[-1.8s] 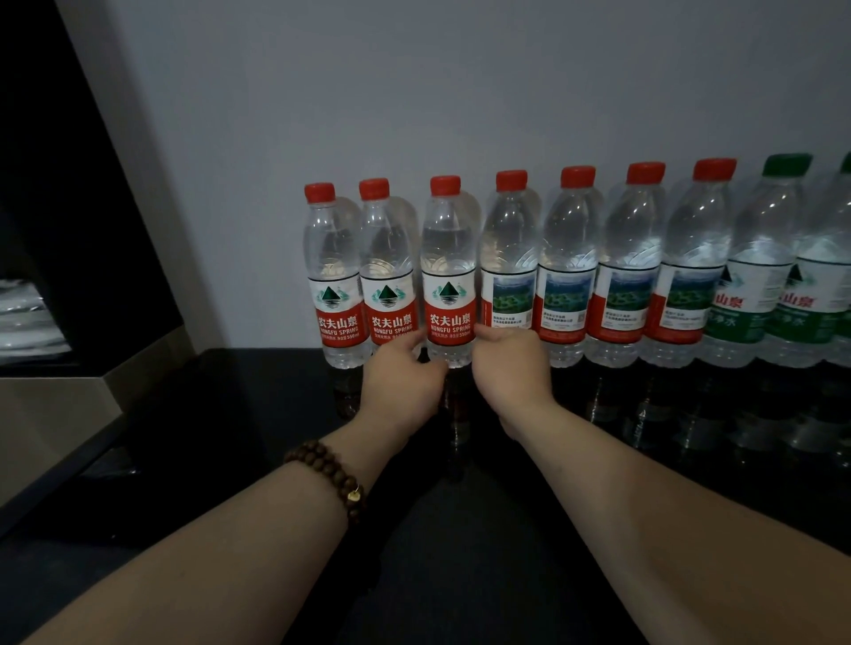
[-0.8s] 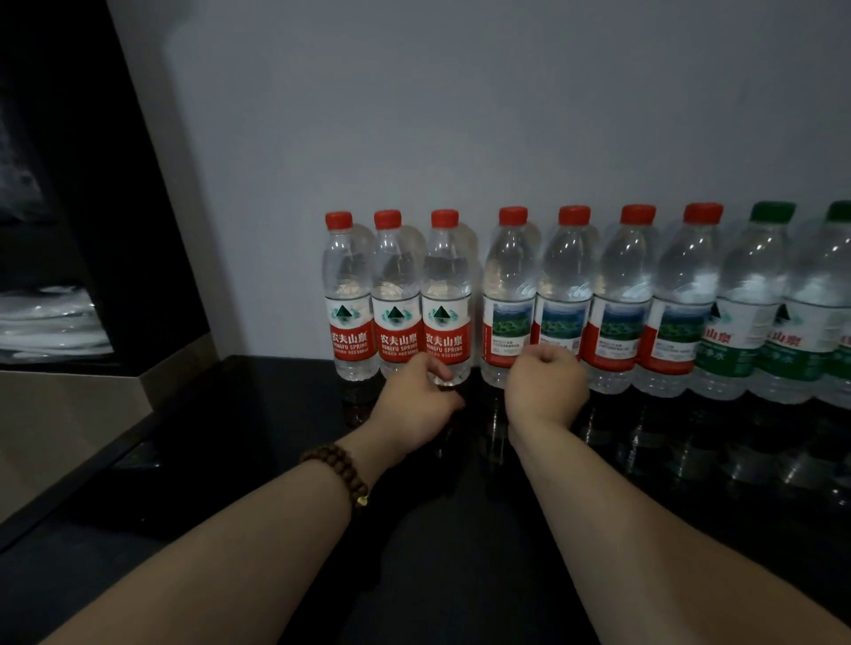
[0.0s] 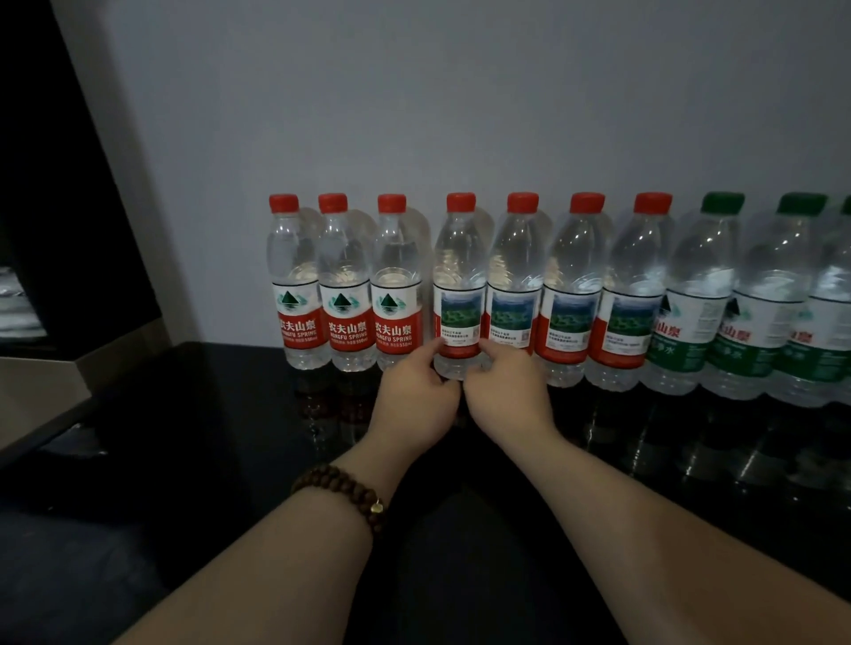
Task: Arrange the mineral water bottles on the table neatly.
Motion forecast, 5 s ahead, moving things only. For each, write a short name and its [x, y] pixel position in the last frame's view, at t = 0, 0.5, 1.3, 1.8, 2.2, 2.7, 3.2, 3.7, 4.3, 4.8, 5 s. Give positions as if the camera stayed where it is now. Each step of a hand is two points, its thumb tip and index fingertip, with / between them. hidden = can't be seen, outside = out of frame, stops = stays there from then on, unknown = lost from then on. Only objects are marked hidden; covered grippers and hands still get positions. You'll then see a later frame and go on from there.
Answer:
left hand: [452, 382]/[456, 335] [445, 376]/[450, 329] [449, 376]/[455, 324] [440, 372]/[445, 329] [436, 372]/[438, 333] [453, 374]/[454, 327] [438, 367]/[433, 332] [436, 365]/[427, 337] [433, 369]/[425, 340] [437, 371]/[425, 338] [439, 371]/[429, 348]
right hand: [474, 369]/[459, 339] [472, 368]/[464, 340] [472, 367]/[467, 333] [477, 364]/[477, 331] [478, 364]/[479, 330] [476, 366]/[471, 336] [479, 360]/[476, 330] [475, 364]/[472, 334] [470, 370]/[465, 330] [469, 373]/[462, 334] [504, 351]/[485, 334]

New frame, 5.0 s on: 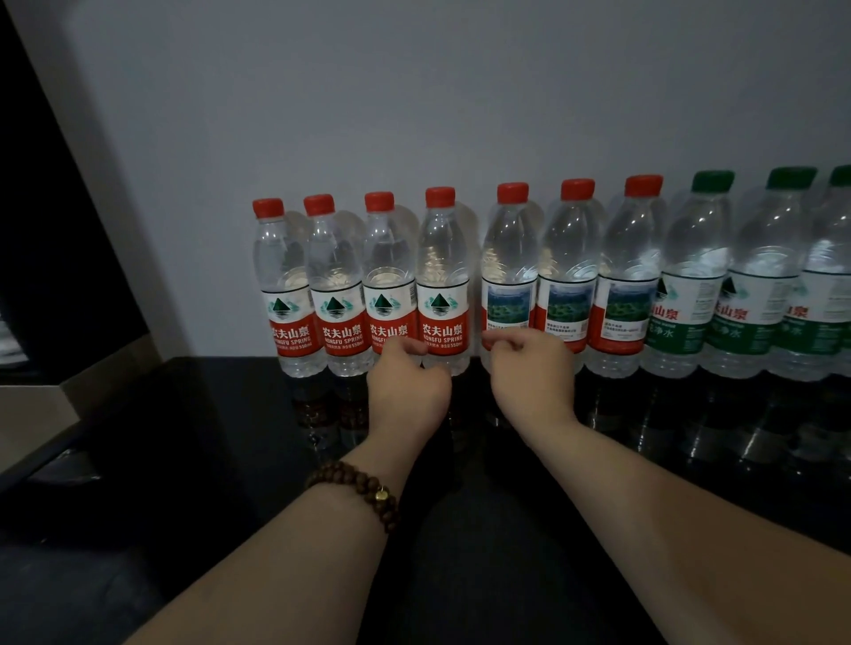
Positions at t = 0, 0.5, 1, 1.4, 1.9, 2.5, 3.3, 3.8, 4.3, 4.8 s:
left hand: [439, 370]/[427, 347] [511, 382]/[499, 359] [507, 372]/[492, 332] [513, 367]/[501, 318] [495, 363]/[487, 327] [503, 369]/[514, 339] [492, 363]/[484, 334] [497, 364]/[486, 330] [495, 364]/[491, 332] [497, 364]/[498, 339]
right hand: [503, 345]/[483, 329] [553, 350]/[531, 329] [537, 362]/[527, 328] [533, 357]/[518, 330] [530, 352]/[520, 323] [528, 354]/[517, 329] [529, 351]/[521, 326] [542, 352]/[529, 329] stops

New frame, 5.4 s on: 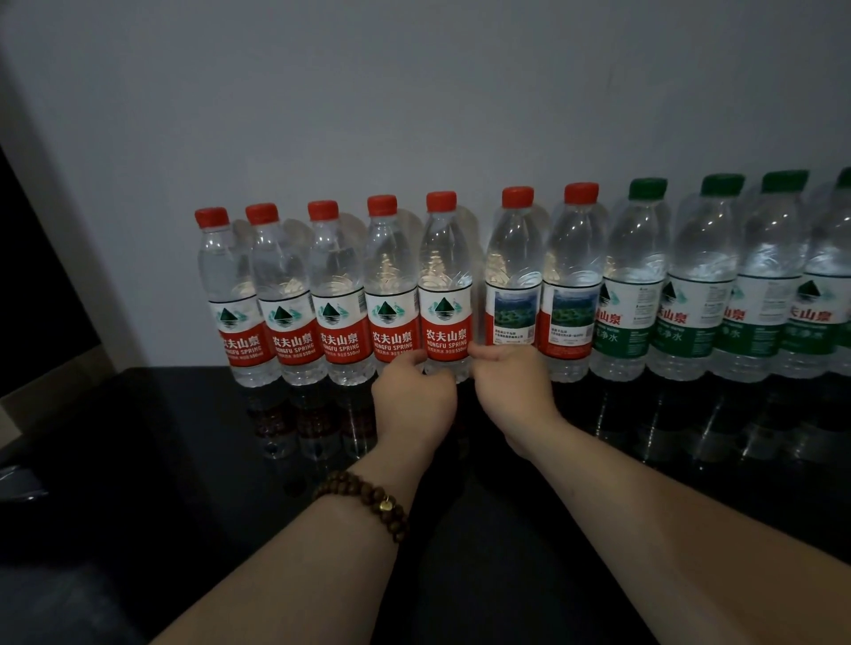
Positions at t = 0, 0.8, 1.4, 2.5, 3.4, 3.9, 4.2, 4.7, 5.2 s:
left hand: [439, 366]/[425, 346] [507, 404]/[488, 335] [516, 372]/[502, 332] [511, 381]/[506, 321] [492, 372]/[487, 333] [497, 370]/[490, 331] stops
right hand: [474, 366]/[462, 338] [555, 359]/[534, 339] [542, 356]/[530, 333] [539, 351]/[528, 329] [537, 352]/[523, 350] [547, 352]/[533, 360] stops

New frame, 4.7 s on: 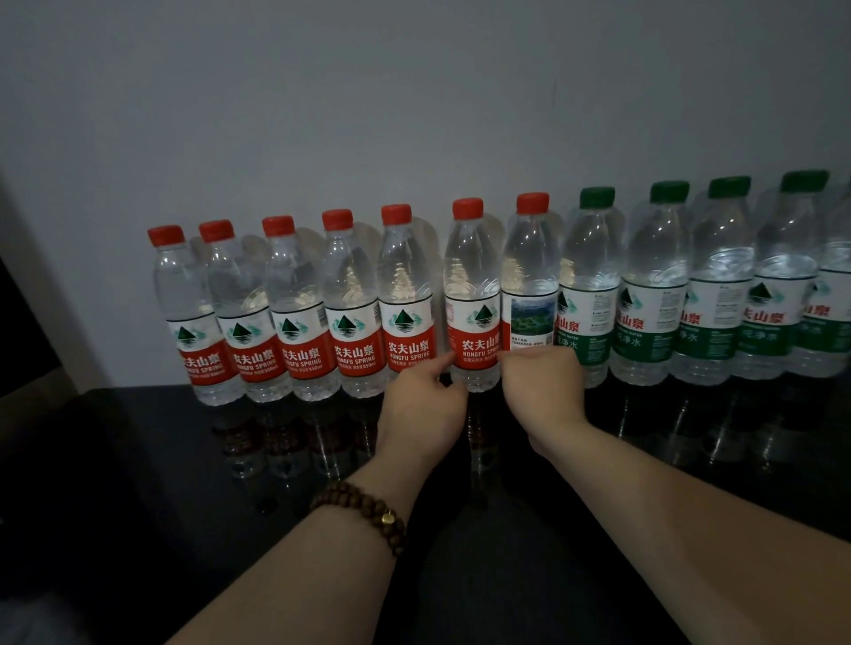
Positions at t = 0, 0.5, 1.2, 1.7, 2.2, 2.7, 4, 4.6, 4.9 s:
left hand: [461, 385]/[454, 344] [460, 386]/[455, 346] [460, 387]/[466, 345] [463, 383]/[461, 347] [444, 378]/[436, 354] [496, 396]/[494, 378] [525, 393]/[520, 334] stops
right hand: [509, 365]/[501, 371] [507, 361]/[499, 368] [500, 361]/[491, 363] [502, 358]/[491, 366] [489, 359]/[474, 346] [571, 371]/[549, 356] [553, 366]/[541, 341] stops

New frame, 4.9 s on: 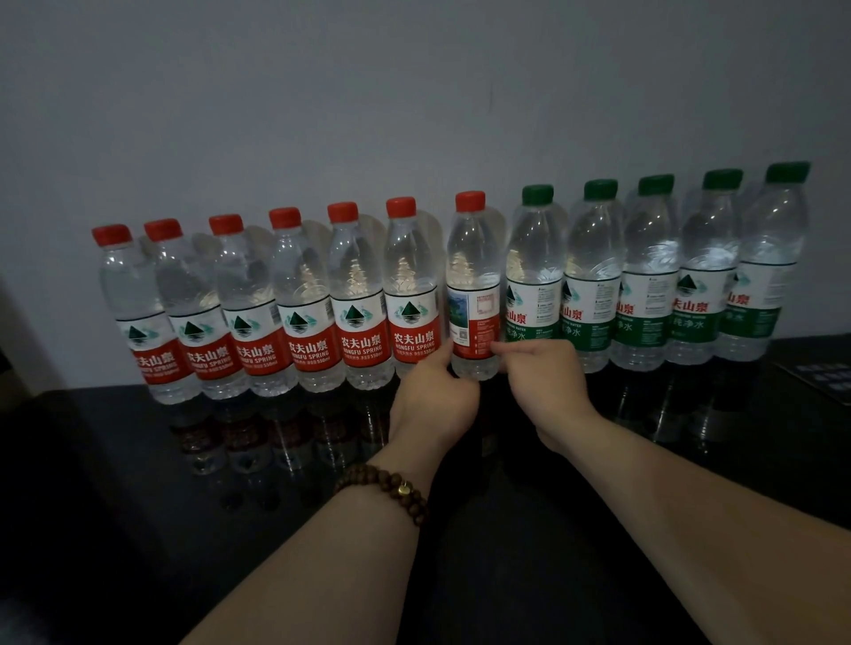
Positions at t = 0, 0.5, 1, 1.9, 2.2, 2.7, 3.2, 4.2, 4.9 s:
left hand: [472, 378]/[469, 329] [468, 378]/[463, 337] [474, 376]/[466, 327] [471, 372]/[464, 333] [474, 377]/[473, 333] [463, 369]/[458, 350] [445, 359]/[433, 349] [478, 371]/[474, 359] [523, 398]/[501, 323]
right hand: [501, 359]/[489, 335] [499, 359]/[486, 334] [498, 360]/[491, 332] [503, 360]/[492, 333] [501, 361]/[492, 334] [496, 361]/[493, 331] [490, 366]/[488, 331] [559, 339]/[537, 332] [554, 343]/[543, 328]

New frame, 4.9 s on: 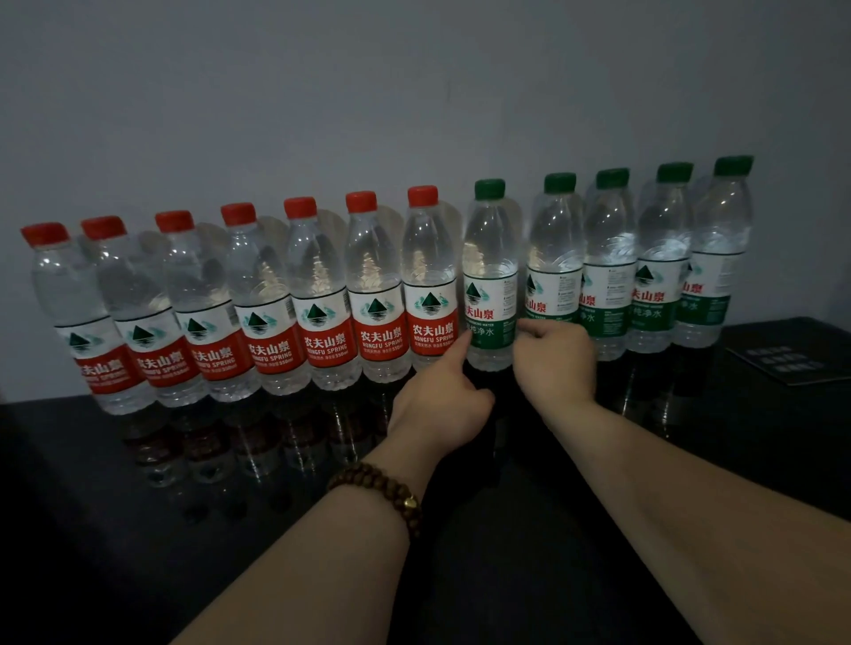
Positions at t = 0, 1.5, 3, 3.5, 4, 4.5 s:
left hand: [490, 392]/[468, 318] [484, 385]/[471, 331] [520, 385]/[511, 346] [553, 380]/[523, 330] [560, 373]/[553, 318] [560, 364]/[561, 335]
right hand: [520, 336]/[509, 322] [507, 354]/[487, 325] [572, 328]/[570, 320] [588, 341]/[574, 317] [576, 341]/[567, 315] [575, 342]/[561, 318]

